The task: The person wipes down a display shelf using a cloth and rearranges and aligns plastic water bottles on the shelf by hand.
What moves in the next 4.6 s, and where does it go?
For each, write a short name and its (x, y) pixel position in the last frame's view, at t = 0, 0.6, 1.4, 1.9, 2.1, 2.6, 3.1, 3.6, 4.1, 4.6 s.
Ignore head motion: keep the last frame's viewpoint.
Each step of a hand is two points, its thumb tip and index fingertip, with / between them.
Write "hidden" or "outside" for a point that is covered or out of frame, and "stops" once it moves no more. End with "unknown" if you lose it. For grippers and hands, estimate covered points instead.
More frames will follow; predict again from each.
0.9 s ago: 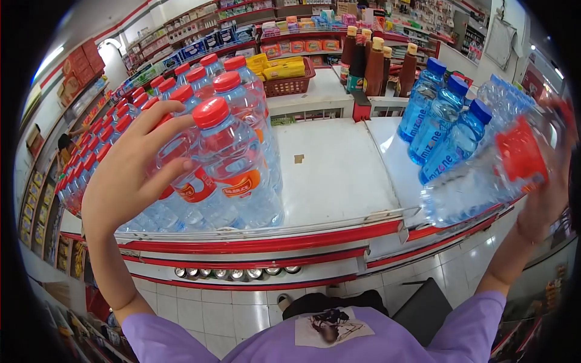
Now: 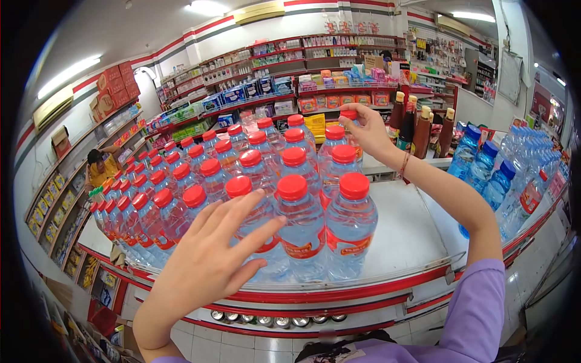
clear water bottle with red cap and orange label: (350, 138) (328, 138) stops
clear water bottle with red cap and orange label: (527, 203) (527, 203) (527, 203) (545, 211) (556, 202) (504, 224) (390, 226) (395, 224) stops
left hand: (259, 265)/(280, 221) (254, 256)/(278, 221) (290, 250)/(292, 239) (305, 253)/(311, 238) (269, 258)/(283, 238) (284, 268)/(299, 251) (303, 296)/(314, 282) (309, 295)/(311, 282) stops
right hand: (340, 120)/(341, 111) (324, 119)/(321, 112) (542, 176)/(552, 160) (521, 211)/(536, 193) (533, 206)/(548, 196) (503, 237)/(504, 186) (395, 249)/(402, 195) (391, 256)/(396, 197) (381, 259)/(383, 215) (382, 259)/(389, 210)

